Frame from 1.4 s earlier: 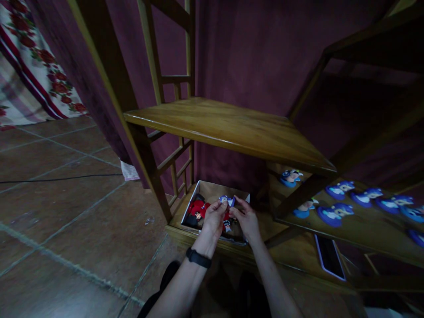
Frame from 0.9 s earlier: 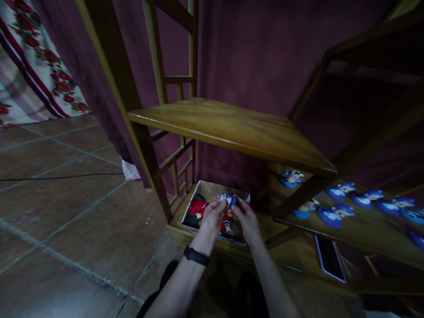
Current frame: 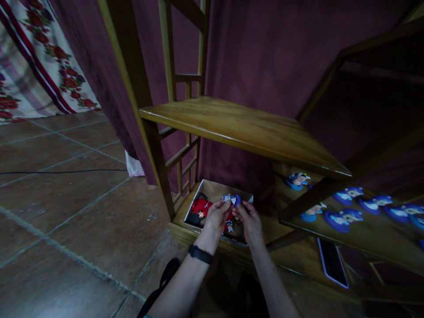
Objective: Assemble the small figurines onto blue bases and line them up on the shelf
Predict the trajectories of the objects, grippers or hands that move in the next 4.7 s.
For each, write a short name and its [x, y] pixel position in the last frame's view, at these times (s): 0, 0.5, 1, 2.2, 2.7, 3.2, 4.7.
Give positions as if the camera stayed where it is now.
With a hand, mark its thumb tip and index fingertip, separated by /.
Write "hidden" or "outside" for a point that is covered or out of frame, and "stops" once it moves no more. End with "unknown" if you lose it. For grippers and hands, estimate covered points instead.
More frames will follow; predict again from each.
small white and purple figurine: [231, 198] [231, 199] [234, 199] [232, 202] [238, 204] stops
round blue base: [238, 201] [238, 199] [240, 200] [236, 203] [246, 207] [246, 208] [236, 210]
left hand: [231, 202]/[230, 200] [233, 203]/[232, 200] [237, 203]/[236, 198] [235, 207]/[234, 199] [238, 209]/[238, 201] [238, 209]/[239, 203] [235, 208]/[234, 206]

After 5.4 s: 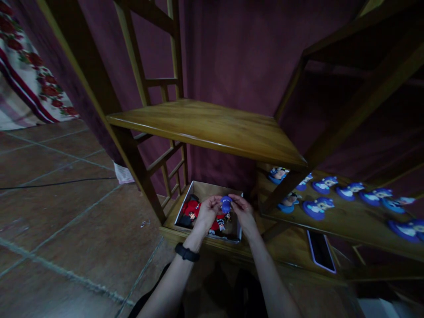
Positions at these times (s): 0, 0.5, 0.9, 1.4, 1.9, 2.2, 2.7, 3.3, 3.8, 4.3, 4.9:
right hand: [232, 203]/[231, 197] [229, 206]/[227, 199] [227, 207]/[226, 201] [228, 207]/[227, 202] [226, 207]/[225, 204] [227, 206]/[228, 203] [227, 206]/[227, 204] [227, 205]/[227, 200] [225, 208]/[226, 203] [229, 204]/[228, 198] [227, 208]/[226, 203]

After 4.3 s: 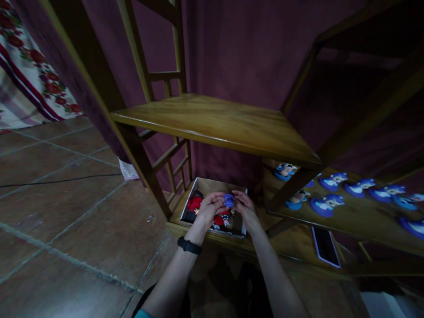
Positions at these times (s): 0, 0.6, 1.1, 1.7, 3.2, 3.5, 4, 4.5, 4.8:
small white and purple figurine: [229, 200] [227, 204] [226, 197] [227, 199] [224, 194] [224, 194] [223, 194] [223, 200] [220, 210]
round blue base: [229, 204] [228, 211] [226, 205] [227, 206] [224, 201] [224, 202] [223, 201] [222, 208] [219, 219]
left hand: [226, 201]/[224, 196] [226, 205]/[226, 202] [222, 202]/[222, 198] [225, 203]/[224, 199] [222, 201]/[221, 198] [221, 202]/[220, 198] [221, 202]/[220, 198] [220, 208]/[219, 203] [217, 219]/[216, 212]
right hand: [234, 200]/[233, 194] [231, 204]/[230, 200] [230, 202]/[230, 200] [231, 202]/[232, 202] [228, 202]/[229, 198] [228, 202]/[229, 197] [229, 201]/[229, 197] [227, 210]/[227, 203] [225, 221]/[225, 213]

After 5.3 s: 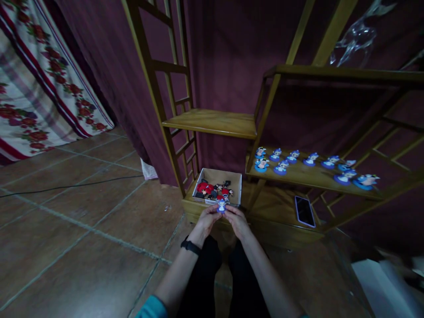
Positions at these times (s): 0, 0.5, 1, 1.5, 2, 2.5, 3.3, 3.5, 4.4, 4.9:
small white and purple figurine: [221, 204] [226, 212] [231, 215] [228, 217] [228, 216] [226, 212] [227, 214] stops
round blue base: [221, 209] [225, 217] [230, 221] stops
left hand: [223, 215]/[221, 207] [227, 223]/[225, 213] [233, 227]/[231, 216] [230, 228]/[227, 216] [227, 225]/[226, 216] [225, 223]/[226, 217] [227, 225]/[227, 216] stops
right hand: [226, 212]/[226, 207] [226, 223]/[226, 215] [232, 224]/[232, 215] [227, 228]/[226, 218] [228, 229]/[227, 221] [229, 224]/[229, 218] [232, 222]/[232, 217] [232, 222]/[231, 217] [229, 226]/[231, 218] [228, 226]/[230, 217]

